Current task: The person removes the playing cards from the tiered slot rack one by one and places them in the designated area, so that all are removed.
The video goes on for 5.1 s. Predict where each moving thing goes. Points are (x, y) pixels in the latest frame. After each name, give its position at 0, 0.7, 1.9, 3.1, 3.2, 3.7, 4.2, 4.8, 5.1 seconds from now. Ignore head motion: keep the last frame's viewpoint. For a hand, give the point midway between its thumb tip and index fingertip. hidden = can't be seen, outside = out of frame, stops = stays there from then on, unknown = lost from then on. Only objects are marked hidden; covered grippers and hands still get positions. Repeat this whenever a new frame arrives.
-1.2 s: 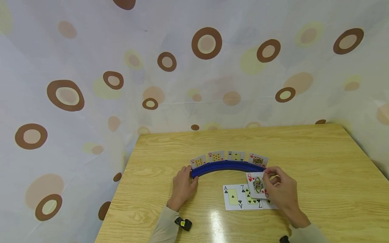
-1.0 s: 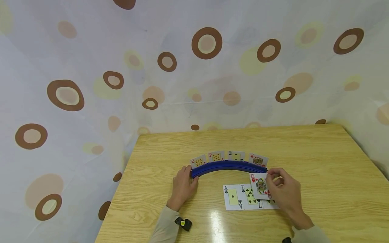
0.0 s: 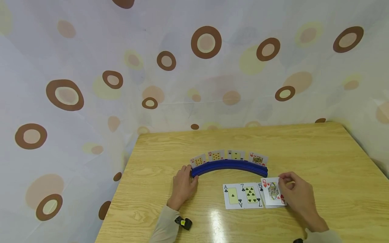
queen of hearts playing card: (274, 191) (285, 190) stops
right hand: (280, 177) (290, 175) (292, 176) (288, 174) (286, 173) (278, 166) (268, 163) (271, 161) (267, 168)

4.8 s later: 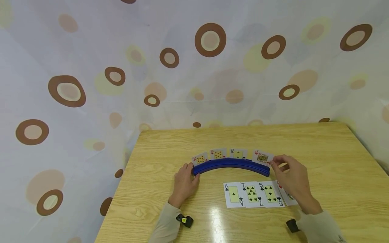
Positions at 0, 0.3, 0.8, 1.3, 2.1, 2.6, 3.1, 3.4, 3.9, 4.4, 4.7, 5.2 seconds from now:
jack of hearts playing card: (263, 159) (259, 166) (249, 178) (241, 198) (239, 217) (235, 220) (235, 220) (237, 220) stops
right hand: (273, 161) (270, 168) (260, 180) (252, 198) (250, 217) (252, 217) (244, 218) (246, 217) (246, 203) (251, 173) (253, 163) (250, 151)

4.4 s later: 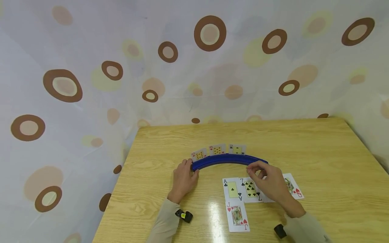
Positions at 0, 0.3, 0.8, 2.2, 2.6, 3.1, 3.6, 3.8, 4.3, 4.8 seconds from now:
two of spades playing card: (237, 150) (237, 150) (237, 150) (244, 162) (248, 167) (254, 180) (256, 192) (257, 194) (258, 205) (258, 213)
right hand: (250, 169) (252, 159) (249, 147) (255, 154) (258, 160) (262, 168) (263, 176) (263, 178) (262, 189) (263, 196)

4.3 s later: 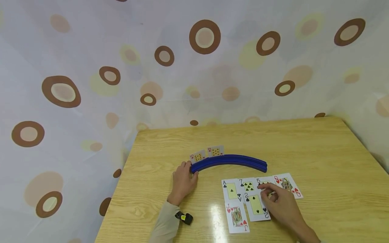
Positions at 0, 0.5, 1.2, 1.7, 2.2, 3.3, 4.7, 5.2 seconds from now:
two of spades playing card: (257, 205) (257, 213) stops
eight of diamonds playing card: (216, 152) (216, 152) (216, 152) (216, 152) (216, 152) (216, 152) (221, 154) (228, 160)
right hand: (261, 189) (262, 196) (263, 196) (261, 194) (255, 180) (234, 149) (230, 150) (236, 153)

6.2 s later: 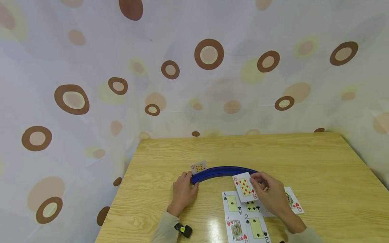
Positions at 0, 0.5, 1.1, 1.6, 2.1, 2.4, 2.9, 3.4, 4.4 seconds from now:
eight of diamonds playing card: (245, 187) (253, 197) (262, 209) (268, 218) (272, 222) (275, 223) (279, 224) (273, 218) (273, 218)
right hand: (252, 177) (259, 184) (269, 196) (274, 204) (280, 209) (283, 210) (287, 211) (287, 209) (264, 189)

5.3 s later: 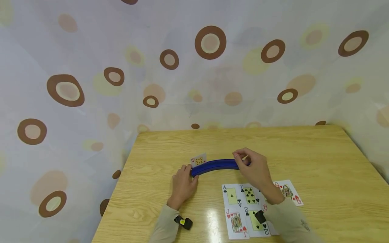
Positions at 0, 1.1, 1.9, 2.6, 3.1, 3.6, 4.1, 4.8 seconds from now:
ten of diamonds playing card: (199, 161) (199, 161) (201, 160) (222, 171) (238, 177) (255, 183) (270, 193) (285, 205)
right hand: (237, 155) (211, 153) (212, 153) (230, 160) (245, 164) (260, 169) (276, 179) (292, 190)

